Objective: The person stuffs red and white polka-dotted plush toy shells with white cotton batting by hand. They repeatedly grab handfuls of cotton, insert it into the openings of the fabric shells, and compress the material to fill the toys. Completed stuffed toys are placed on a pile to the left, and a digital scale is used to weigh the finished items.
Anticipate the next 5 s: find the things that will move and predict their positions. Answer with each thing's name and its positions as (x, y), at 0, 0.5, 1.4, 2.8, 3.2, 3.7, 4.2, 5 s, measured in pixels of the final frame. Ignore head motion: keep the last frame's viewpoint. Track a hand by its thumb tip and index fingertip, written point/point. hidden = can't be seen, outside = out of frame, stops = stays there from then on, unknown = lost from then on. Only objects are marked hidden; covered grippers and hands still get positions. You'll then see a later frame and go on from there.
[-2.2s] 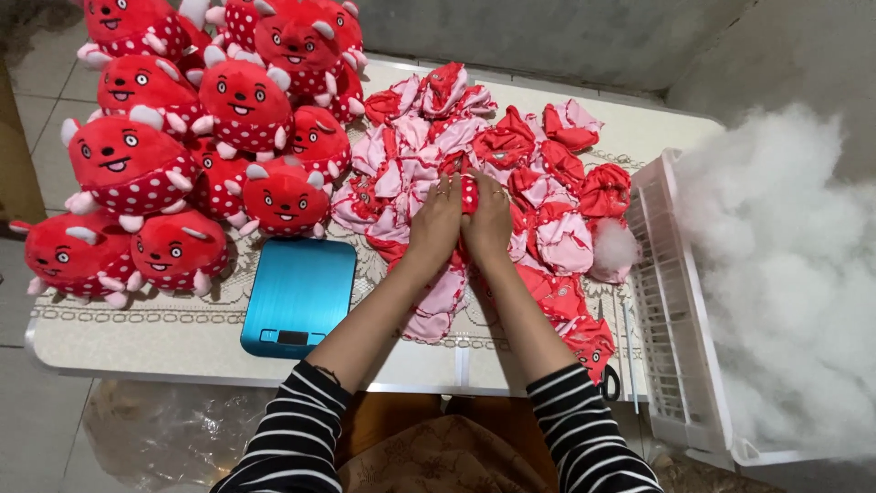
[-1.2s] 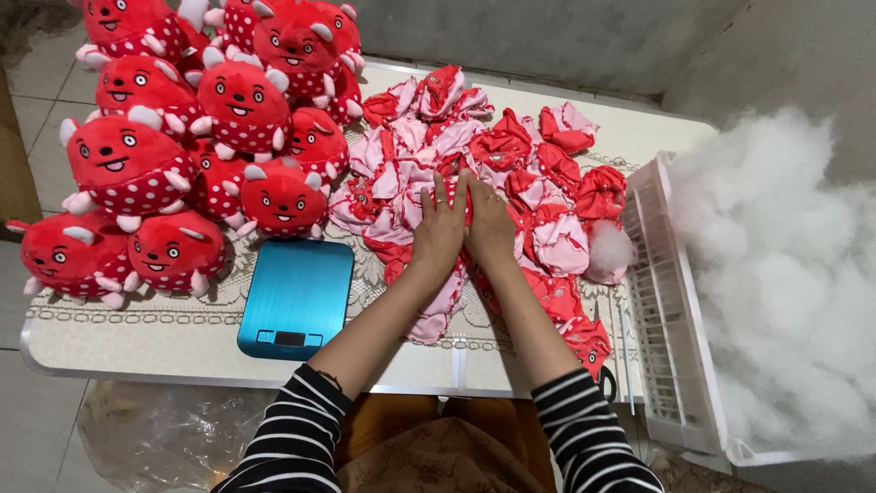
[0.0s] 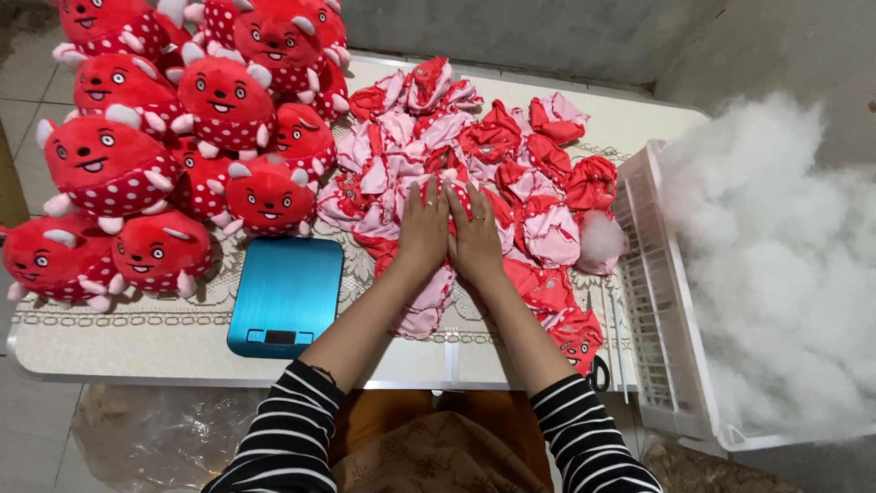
small tuft of white cotton: hidden hidden hidden (519, 198) (488, 206) (455, 200) (464, 215) hidden
left hand: (444, 223)/(447, 187) (550, 245)/(564, 198) (551, 216)/(547, 210) (514, 209)/(504, 187) (477, 215)/(481, 190) (435, 211)/(440, 165) (445, 211)/(452, 174) (445, 202)/(447, 174)
right hand: (448, 231)/(449, 188) (595, 239)/(601, 212) (540, 226)/(537, 195) (553, 233)/(569, 202) (474, 211)/(478, 177) (449, 234)/(440, 215) (461, 193)/(474, 173) (455, 196)/(466, 180)

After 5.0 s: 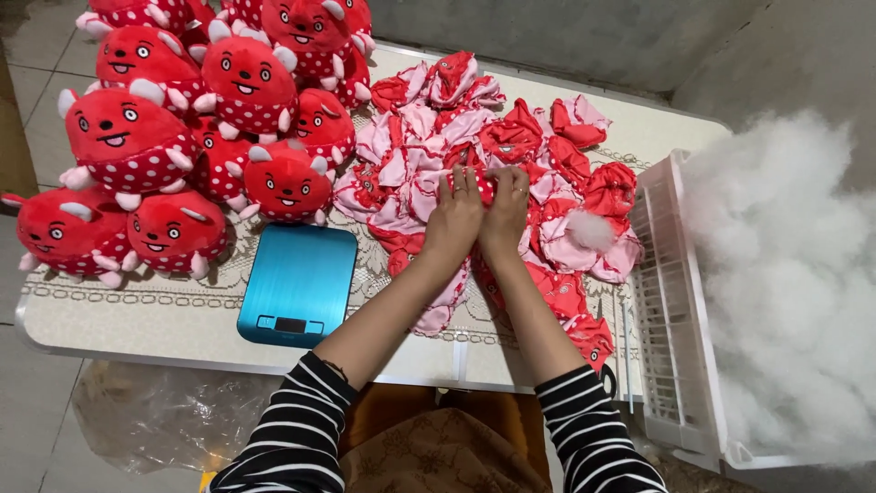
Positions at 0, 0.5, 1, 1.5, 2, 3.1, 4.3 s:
red polka-dot plush toy: (475, 196) (475, 199) (476, 197) (480, 198) (478, 197) (487, 188) (489, 182)
left hand: (466, 196)/(470, 169) (462, 197)/(467, 170) (469, 203)/(474, 178) (480, 214)/(481, 176) (461, 180)/(476, 162) (477, 180)/(478, 179) (478, 173)/(479, 168)
right hand: (476, 191)/(489, 175) (480, 212)/(482, 173) (472, 185)/(483, 172) (488, 204)/(487, 181) (477, 223)/(486, 165) (481, 200)/(484, 174) (500, 185)/(491, 182)

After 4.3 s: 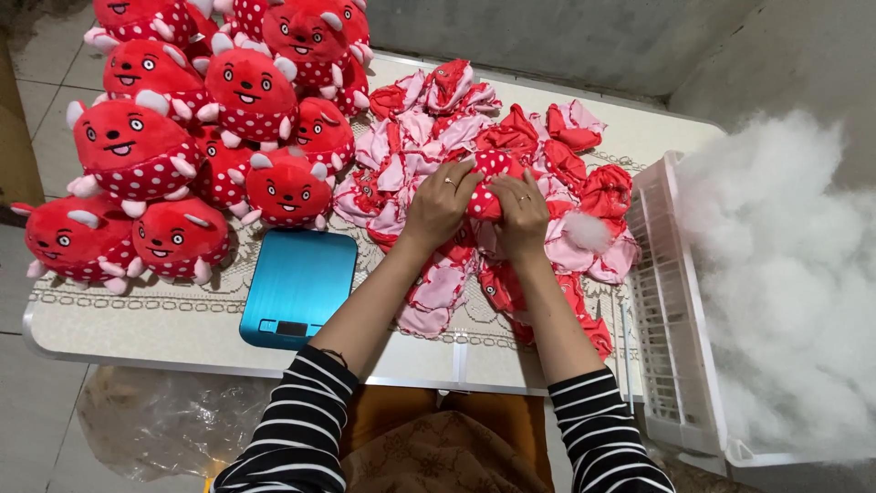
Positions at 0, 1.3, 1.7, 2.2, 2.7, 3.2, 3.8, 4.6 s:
red polka-dot plush toy: (486, 188) (484, 197) (480, 192) (487, 196) (472, 182) (475, 187) (474, 190) (471, 176)
left hand: (474, 179)/(475, 174) (475, 186)/(485, 179) (479, 179)/(485, 175) (484, 188)/(493, 181) (481, 180)/(479, 185) (468, 177)/(475, 174) (470, 174)/(479, 160) (463, 163)/(474, 161)
right hand: (496, 191)/(487, 188) (495, 205)/(490, 184) (497, 208)/(490, 175) (473, 240)/(487, 197) (488, 187)/(489, 159) (480, 229)/(482, 174) (479, 197)/(479, 174) (484, 185)/(478, 159)

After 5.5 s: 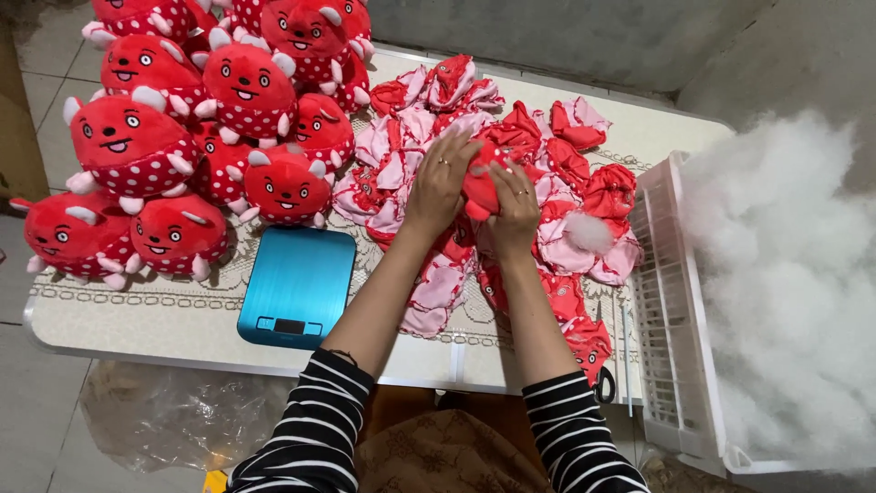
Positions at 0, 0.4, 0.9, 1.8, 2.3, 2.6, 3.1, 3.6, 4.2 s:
red polka-dot plush toy: (480, 178) (474, 181) (476, 182) (467, 180) (452, 188) (428, 190) (398, 201) (391, 200) (308, 220)
left hand: (470, 165)/(481, 141) (462, 170)/(466, 169) (464, 175)/(481, 141) (445, 185)/(457, 160) (440, 174)/(451, 158) (411, 186)/(424, 166) (383, 200)/(399, 179) (314, 245)/(312, 189) (271, 303)/(245, 256)
right hand: (489, 187)/(489, 172) (465, 205)/(483, 157) (466, 220)/(471, 167) (463, 204)/(475, 175) (448, 195)/(472, 162) (437, 197)/(443, 168) (402, 222)/(403, 198) (391, 234)/(399, 205) (318, 259)/(322, 228)

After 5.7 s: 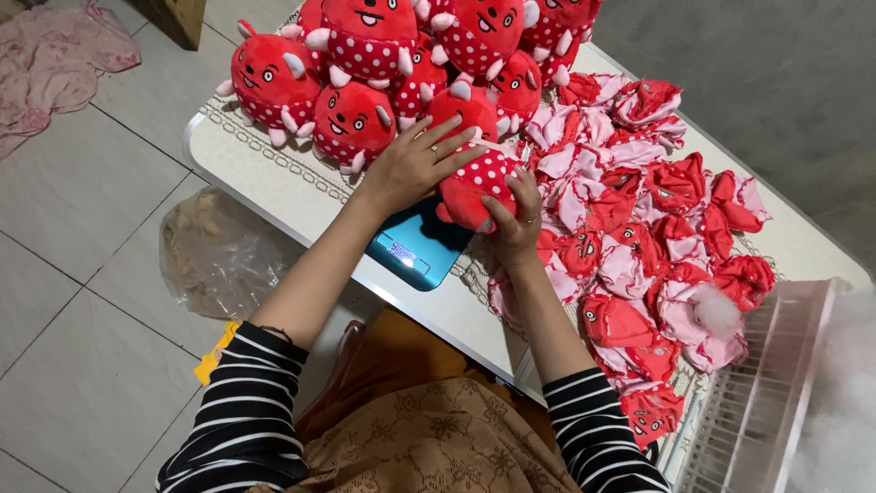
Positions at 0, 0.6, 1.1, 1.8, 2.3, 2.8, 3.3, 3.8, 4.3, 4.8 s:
red polka-dot plush toy: (478, 186) (472, 181) (466, 184) (453, 197) stops
left hand: (449, 172)/(483, 148) (453, 161)/(478, 149) (459, 175)/(481, 163) (461, 189)/(465, 143) (453, 195)/(464, 156) (459, 186)/(467, 152) (454, 179)/(466, 124) (442, 170)/(444, 109) (444, 171)/(447, 108) (457, 184)/(455, 121)
right hand: (474, 221)/(485, 197) (476, 214)/(492, 186) (472, 207)/(484, 182) (471, 196)/(489, 158) (433, 243)/(448, 185) (430, 229)/(461, 175) (454, 235)/(481, 171) (503, 206)/(531, 159) (500, 203)/(527, 161) (461, 222)/(500, 166)

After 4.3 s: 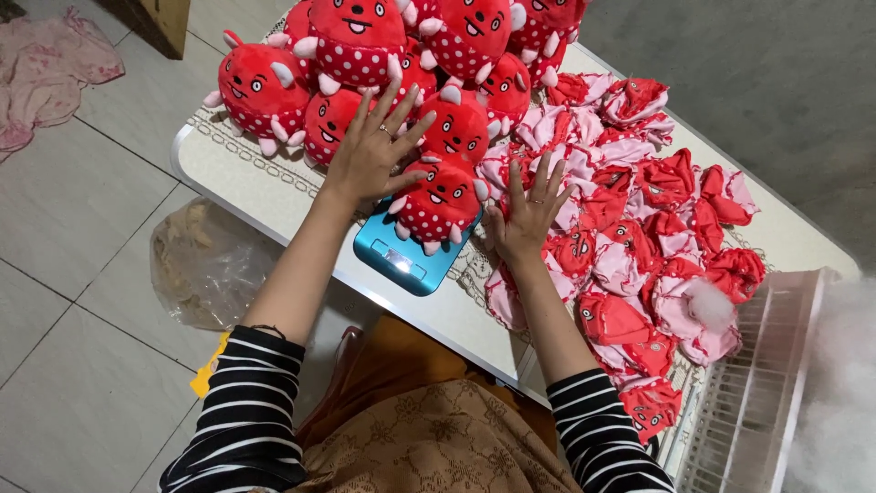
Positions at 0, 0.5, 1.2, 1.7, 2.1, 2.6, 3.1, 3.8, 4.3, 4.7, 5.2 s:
red polka-dot plush toy: (437, 200) (437, 200) (552, 191) (668, 252) (665, 255) (657, 250) (682, 256) (695, 253) (695, 253) (695, 253) (670, 252)
wad of white cotton: (709, 304) (709, 304) (709, 304) (709, 304) (709, 304) (709, 304) (691, 290) (694, 285) (696, 281) (702, 288) (719, 300)
small tuft of white cotton: hidden hidden hidden hidden hidden hidden hidden hidden (659, 230) (654, 239) (673, 260)
left hand: (432, 175)/(433, 112) (445, 187)/(441, 124) (536, 217)/(564, 155) (656, 270)/(683, 251) (630, 282)/(651, 253) (621, 272)/(673, 239) (653, 275)/(688, 239) (668, 261)/(704, 251) (666, 227)/(649, 222) (653, 240)/(652, 226) (641, 267)/(676, 241)
right hand: (490, 205)/(514, 162) (451, 225)/(488, 168) (542, 221)/(586, 165) (657, 273)/(671, 273) (640, 269)/(647, 270) (628, 268)/(638, 269) (697, 305)/(712, 284) (693, 262)/(733, 252) (701, 272)/(738, 262) (690, 265)/(748, 261) (664, 269)/(679, 250)

